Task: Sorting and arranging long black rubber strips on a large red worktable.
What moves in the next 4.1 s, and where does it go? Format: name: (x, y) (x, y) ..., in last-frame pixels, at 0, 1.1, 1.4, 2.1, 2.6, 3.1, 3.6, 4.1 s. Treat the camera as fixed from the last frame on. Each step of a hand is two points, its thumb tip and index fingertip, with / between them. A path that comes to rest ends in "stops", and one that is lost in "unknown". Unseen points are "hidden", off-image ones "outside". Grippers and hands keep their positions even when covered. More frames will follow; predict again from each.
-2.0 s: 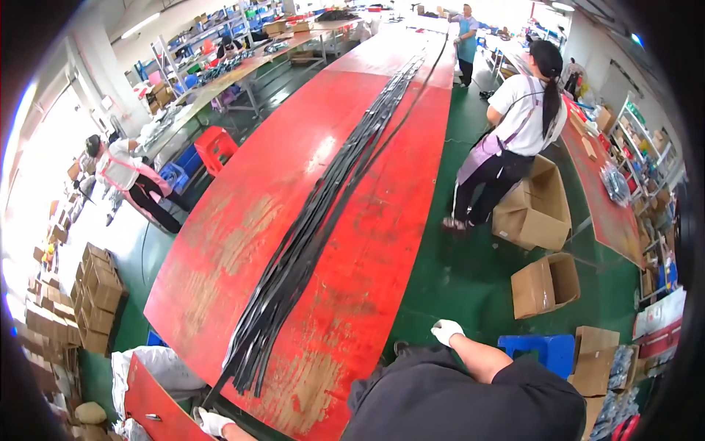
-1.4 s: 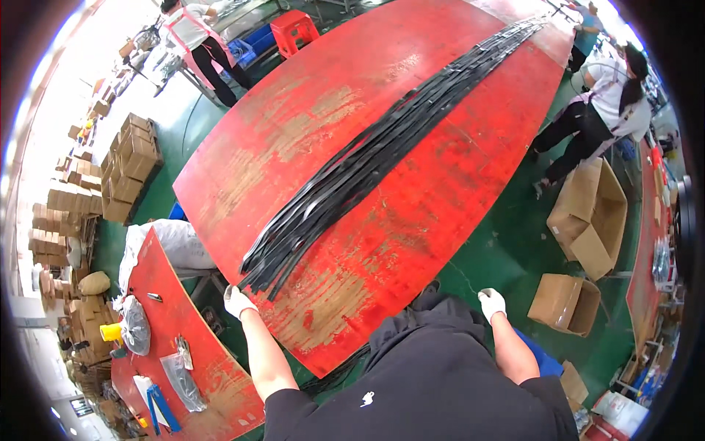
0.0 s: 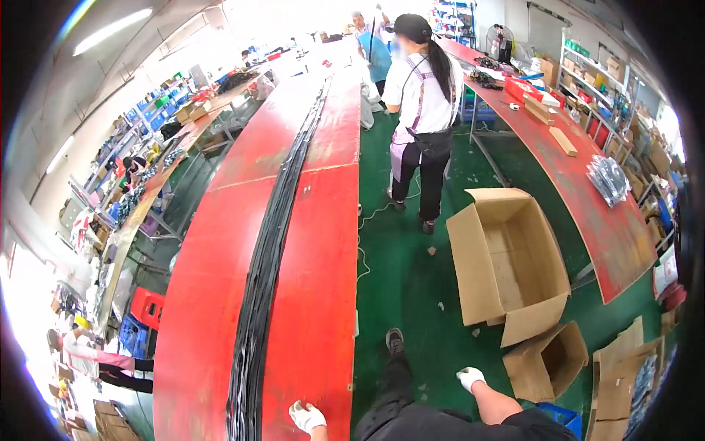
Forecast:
left hand: (309, 406)/(299, 403) (336, 205)/(333, 210) (354, 165)/(350, 164) (366, 128)/(363, 129) (369, 125)/(367, 127) (368, 110)/(366, 111) (374, 112)/(372, 113) (389, 113)/(388, 119)
right hand: (457, 375)/(461, 375) (458, 211)/(463, 216) (428, 159)/(430, 164) (443, 149)/(445, 155) (432, 119)/(433, 121) (427, 113)/(430, 116) (413, 99)/(415, 102) (416, 94)/(417, 98)

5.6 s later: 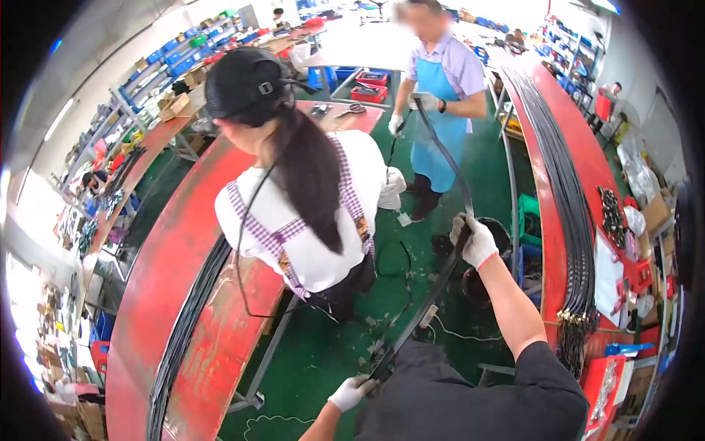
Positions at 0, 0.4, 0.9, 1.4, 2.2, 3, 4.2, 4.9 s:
long black rubber strip: (444, 276) (399, 308) (151, 351) (138, 363) (165, 429) outside hidden hidden
left hand: (375, 383)/(378, 385) (344, 423)/(349, 424) outside outside outside outside unknown
right hand: (469, 214)/(462, 216) (401, 271)/(393, 274) (187, 31)/(181, 37) (152, 141)/(151, 149) (155, 430)/(160, 434) outside unknown

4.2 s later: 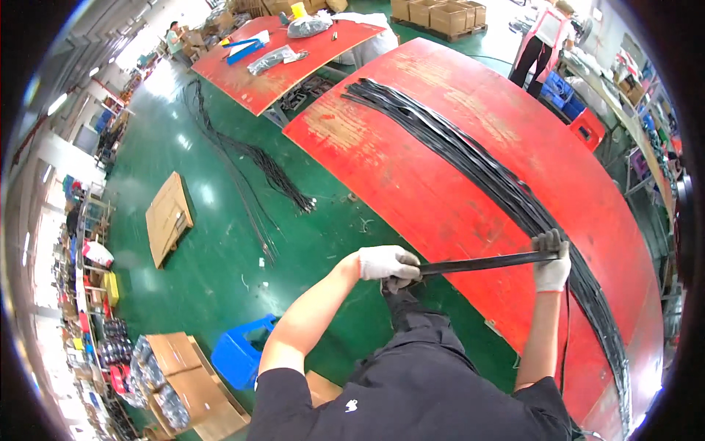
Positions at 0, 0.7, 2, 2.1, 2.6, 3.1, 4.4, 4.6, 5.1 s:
long black rubber strip: (529, 258) (392, 174) (308, 134) (307, 134) (316, 141) (475, 265) (483, 278) (482, 279) (488, 286)
left hand: (418, 274)/(410, 282) (318, 141)/(316, 147) (304, 133)/(301, 134) (303, 133)/(301, 134) (301, 129)/(301, 132) (302, 127)/(302, 128) (349, 123)/(348, 124) (349, 124)/(348, 125) (354, 126)/(353, 127)
right hand: (568, 241)/(555, 232) (443, 195)/(462, 210) (309, 130)/(314, 137) (308, 130)/(312, 136) (322, 122)/(327, 123) (386, 168)/(391, 169) (358, 220)/(360, 230) (336, 252)/(336, 260) (356, 229)/(367, 240)

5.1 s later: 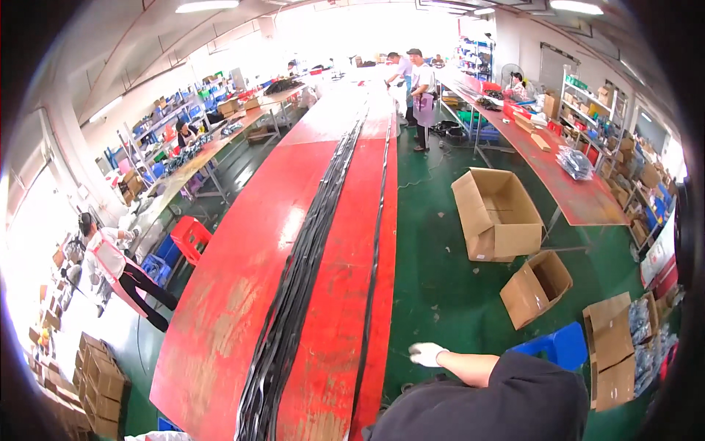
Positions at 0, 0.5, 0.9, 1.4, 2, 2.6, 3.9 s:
long black rubber strip: (376, 251) (374, 246) (371, 249) (372, 250) (365, 261) (321, 241) hidden
left hand: outside (302, 440)/outside outside outside outside outside outside
right hand: (411, 359)/(410, 351) (418, 195)/(451, 156) (411, 354)/(412, 348) (445, 357)/(452, 359) (404, 367)/(406, 365) (413, 370)/(417, 367) (449, 326)/(452, 326)

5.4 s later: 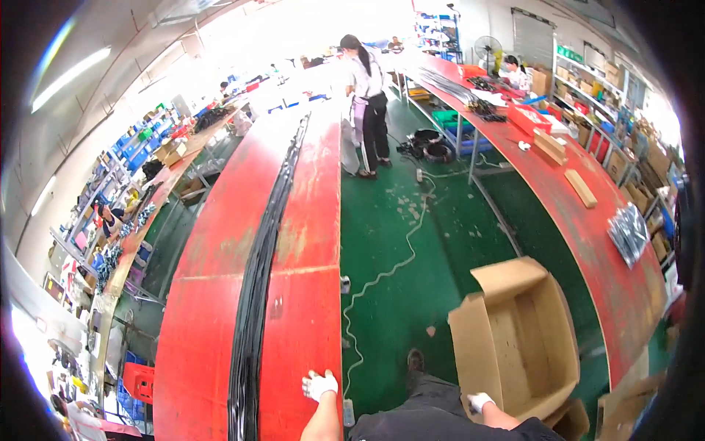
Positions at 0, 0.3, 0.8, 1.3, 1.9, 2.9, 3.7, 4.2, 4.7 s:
left hand: (327, 373)/(309, 374) (309, 359)/(297, 372) (295, 315)/(298, 330) (321, 190)/(314, 197) (323, 168)/(316, 175) (323, 143)/(318, 146) (323, 144)/(318, 149) (323, 147)/(318, 151) (326, 135)/(321, 137)
right hand: (467, 396)/(467, 401) (469, 323)/(472, 329) (427, 241)/(430, 244) (428, 211)/(429, 216) (395, 149)/(398, 154) (384, 139)/(387, 143) (373, 133)/(377, 137) (352, 105)/(351, 103) (354, 89)/(353, 91)

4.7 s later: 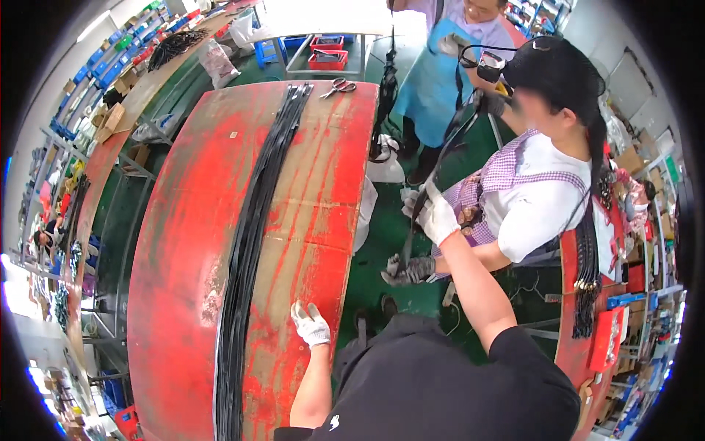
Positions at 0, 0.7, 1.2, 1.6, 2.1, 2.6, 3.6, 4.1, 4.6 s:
long black rubber strip: (424, 196) (424, 227) (424, 216) (431, 249) (375, 300) (352, 354) (338, 386) (330, 390) (324, 424)
left hand: (310, 305)/(298, 302) (351, 277)/(352, 272) (440, 258)/(412, 235) (424, 279)/(420, 278) (382, 347)/(388, 351) (364, 415)/(369, 411) outside outside outside
right hand: (431, 183)/(423, 189) (397, 261)/(391, 259) (389, 304)/(394, 304) (388, 341)/(391, 338) (396, 323)/(376, 298) (366, 347)/(355, 321) (329, 385)/(339, 392) (317, 374)/(318, 374) (331, 409)/(329, 400)

